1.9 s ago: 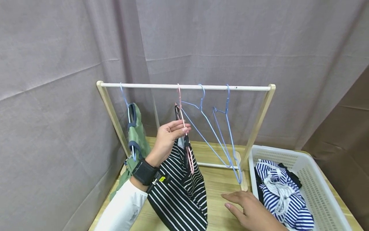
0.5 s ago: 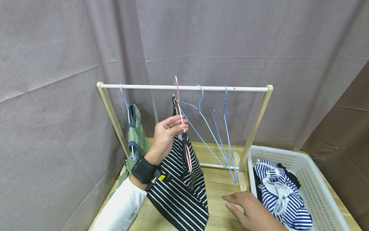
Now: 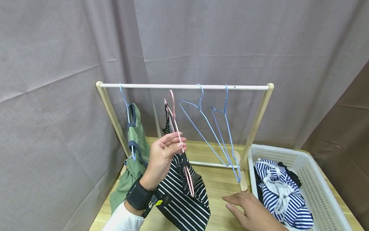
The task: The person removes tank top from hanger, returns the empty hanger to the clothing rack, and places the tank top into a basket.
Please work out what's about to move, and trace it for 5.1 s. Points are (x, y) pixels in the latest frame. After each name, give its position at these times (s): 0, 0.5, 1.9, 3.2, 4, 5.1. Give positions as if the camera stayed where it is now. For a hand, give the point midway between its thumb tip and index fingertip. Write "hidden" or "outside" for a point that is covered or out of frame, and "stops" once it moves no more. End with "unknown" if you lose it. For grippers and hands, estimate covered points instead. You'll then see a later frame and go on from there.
pink wire hanger: (180, 142) (183, 165) (183, 167) (185, 166) (183, 166) (177, 164)
left hand: (189, 139) (194, 166) (200, 175) (208, 178) (207, 175) (198, 169)
right hand: (230, 200) (228, 201) (212, 195) (209, 196) (210, 197) (215, 203)

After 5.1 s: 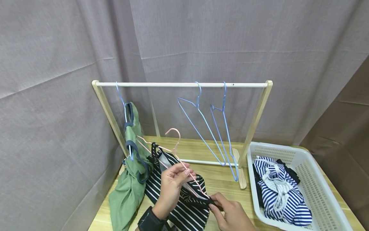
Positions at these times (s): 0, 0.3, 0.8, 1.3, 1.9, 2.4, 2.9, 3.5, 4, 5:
pink wire hanger: (175, 163) (175, 164) (176, 168) (179, 171) (175, 177) (174, 177) (179, 174) (185, 178) (186, 184) (183, 188)
left hand: (197, 168) (194, 166) (189, 163) (192, 167) (186, 180) (182, 186) (180, 188) (179, 188) stops
right hand: (214, 202) (216, 205) (221, 211) (220, 213) (218, 213) (221, 203) (208, 189) (201, 180) (203, 177) (207, 179)

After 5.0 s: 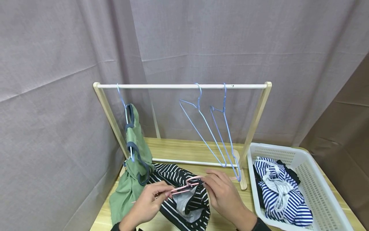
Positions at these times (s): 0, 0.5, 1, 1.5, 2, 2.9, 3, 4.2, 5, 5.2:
pink wire hanger: (184, 189) (181, 189) (176, 187) (171, 185) (163, 182) (160, 174) (160, 172) (163, 152) (171, 136) (172, 130)
left hand: (180, 192) (176, 190) (170, 187) (164, 184) (155, 182) (152, 178) (152, 178) (169, 157) (180, 135) (181, 127)
right hand: (208, 180) (215, 182) (223, 184) (229, 183) (233, 180) (231, 182) (230, 182) (227, 185) stops

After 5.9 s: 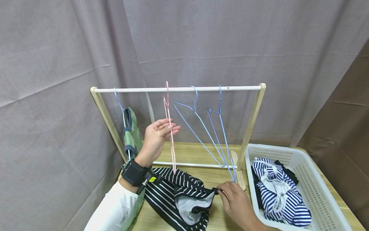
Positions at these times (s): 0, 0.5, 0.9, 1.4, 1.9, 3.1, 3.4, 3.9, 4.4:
left hand: (179, 122) (177, 126) (175, 128) (172, 129) (171, 146) (172, 179) (168, 178) (165, 179) (165, 180)
right hand: (224, 188) (223, 189) (223, 189) (221, 188) (222, 189) (220, 193) (215, 190) (191, 193) (179, 199)

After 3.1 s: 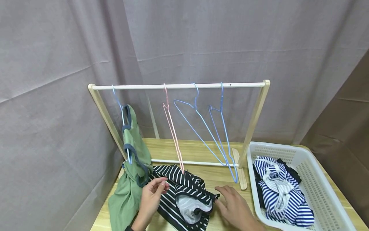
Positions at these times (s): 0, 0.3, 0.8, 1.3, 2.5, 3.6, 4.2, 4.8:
black tank top with white stripes: (181, 196) (181, 196) (179, 196) (179, 197) (178, 200) (181, 200) (207, 191) (237, 170)
left hand: (173, 178) (169, 177) (165, 178) stops
right hand: (221, 192) (216, 190) (192, 192) (180, 198) (186, 200) (194, 199) (225, 184) (256, 165)

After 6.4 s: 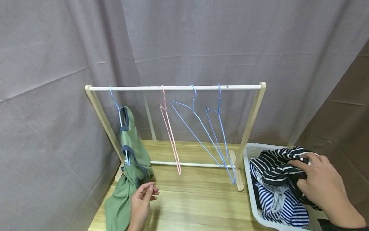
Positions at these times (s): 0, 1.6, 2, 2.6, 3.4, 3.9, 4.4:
black tank top with white stripes: (285, 170) hidden hidden hidden (276, 180) stops
left hand: (161, 182) (168, 184) (168, 182) (166, 182) (165, 182) stops

